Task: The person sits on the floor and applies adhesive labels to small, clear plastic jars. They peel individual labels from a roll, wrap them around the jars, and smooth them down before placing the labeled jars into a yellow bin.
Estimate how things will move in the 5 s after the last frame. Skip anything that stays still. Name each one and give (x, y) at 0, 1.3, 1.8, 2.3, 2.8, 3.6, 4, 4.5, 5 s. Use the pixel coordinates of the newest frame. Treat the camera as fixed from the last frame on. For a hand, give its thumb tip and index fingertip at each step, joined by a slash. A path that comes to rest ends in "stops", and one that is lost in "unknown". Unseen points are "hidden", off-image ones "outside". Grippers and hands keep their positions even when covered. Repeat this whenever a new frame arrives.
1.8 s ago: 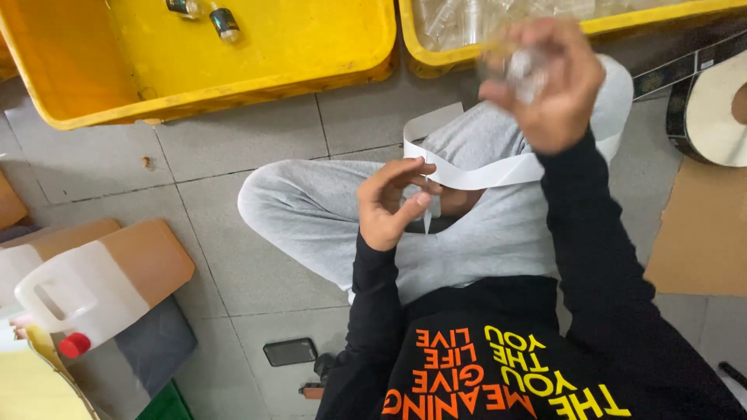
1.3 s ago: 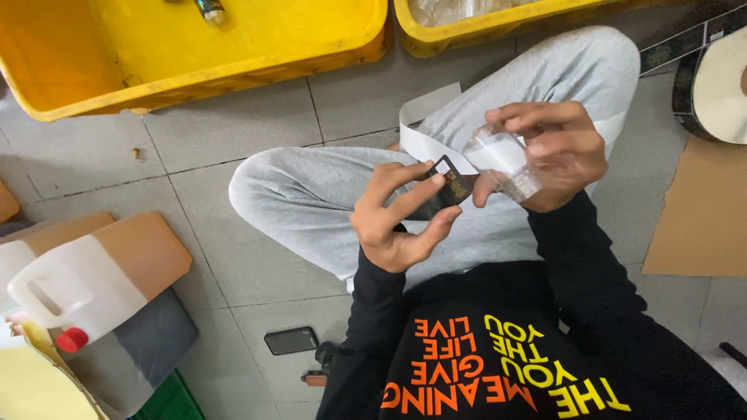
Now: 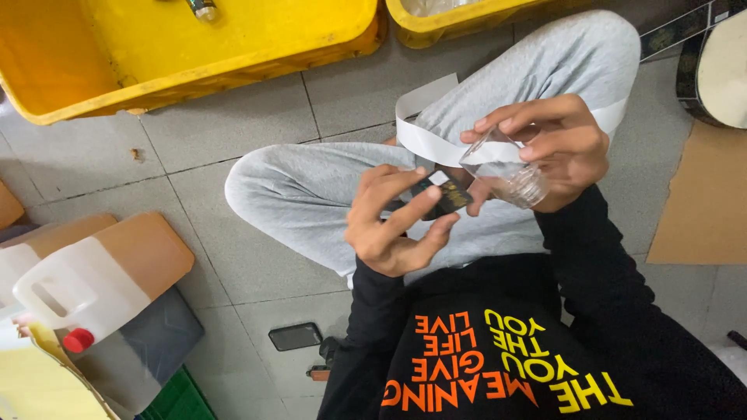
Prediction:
small clear plastic jar: (504, 168) (503, 171) (493, 171) (497, 174) (497, 175) (499, 176) (502, 162) (506, 149) (512, 140)
black printed adhesive label: (439, 195) (443, 195) (452, 195) (455, 192) (458, 192) (467, 190) (467, 179) (470, 169) (479, 165)
left hand: (456, 212)/(438, 191) (459, 221)/(438, 193) (470, 218)/(449, 195) (472, 212)/(454, 191) (474, 213)/(456, 191) (476, 227)/(450, 187) (445, 198)/(447, 169) (445, 187)/(442, 170) (449, 193)/(436, 168)
right hand: (479, 199)/(524, 153) (480, 191)/(534, 154) (471, 199)/(530, 166) (474, 200)/(494, 189) (475, 204)/(491, 191) (473, 199)/(496, 178) (476, 188)/(500, 155) (527, 181)/(510, 137) (544, 171)/(532, 126)

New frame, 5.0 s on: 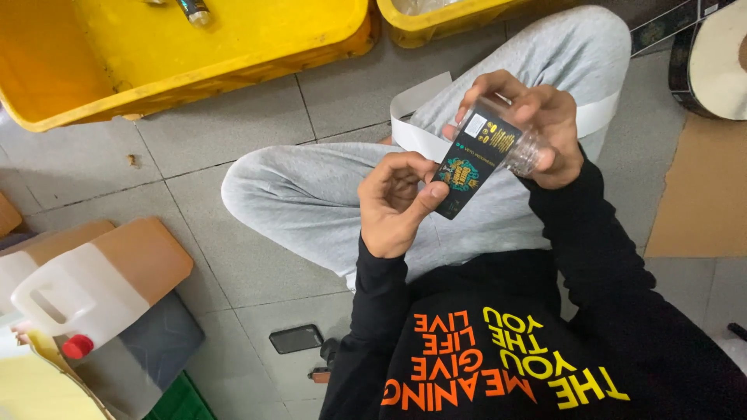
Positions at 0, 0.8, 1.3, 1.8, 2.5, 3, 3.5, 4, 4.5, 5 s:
small clear plastic jar: (502, 138) (492, 129) (479, 124) (473, 126) (454, 119) (452, 136) (454, 124) (453, 122) (451, 124) (447, 133)
black printed adhesive label: (470, 163) (469, 148) (461, 140) (457, 139) (440, 129) (442, 141) (449, 132) (451, 126) (450, 125) (447, 133)
left hand: (442, 192)/(429, 167) (448, 177)/(430, 161) (443, 172)/(425, 156) (448, 170)/(420, 157) (438, 156)/(411, 152) (436, 159)/(409, 157) (441, 154)/(408, 144) (439, 149)/(410, 145) (437, 149)/(407, 148) (441, 152)/(403, 140)
right hand: (534, 168)/(521, 123) (529, 153)/(513, 74) (527, 125)/(500, 98) (519, 121)/(498, 74) (501, 112)/(467, 93) (491, 117)/(454, 98) (460, 120)/(464, 101) (477, 103)/(469, 100) (477, 106)/(462, 119) (472, 107)/(465, 137)

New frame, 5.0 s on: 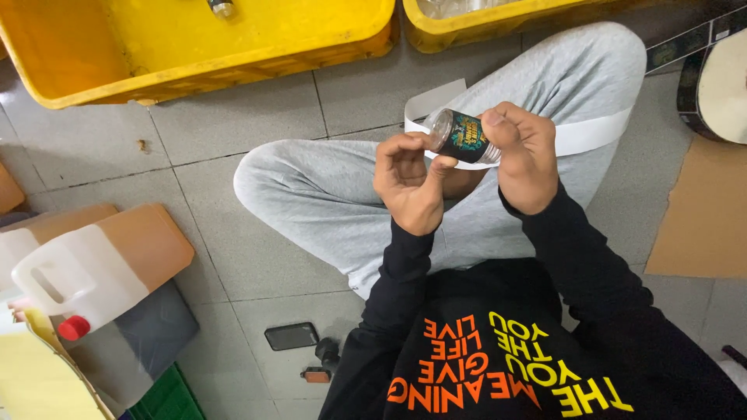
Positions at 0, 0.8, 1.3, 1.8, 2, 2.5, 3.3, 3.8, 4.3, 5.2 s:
small clear plastic jar: (463, 135) (455, 131) (464, 135) (468, 139) (460, 147) (462, 147) outside hidden hidden hidden
black printed adhesive label: (463, 135) (452, 131) (455, 135) (460, 140) (448, 147) (450, 149) outside hidden hidden hidden
left hand: (457, 153)/(419, 140) (453, 153)/(422, 105) (445, 156)/(425, 115) (453, 166)/(429, 113) (453, 172)/(430, 114) (461, 173)/(431, 126) outside (536, 152)/(531, 128) (487, 146)/(485, 139) (522, 136)/(526, 130)
right hand: (490, 112)/(480, 141) (506, 125)/(458, 104) (447, 157)/(460, 113) (455, 160)/(466, 113) (457, 165)/(469, 114) (457, 167)/(466, 111) (484, 137)/(502, 87) (634, 121)/(645, 105) (571, 135)/(605, 121) (529, 136)/(576, 121)

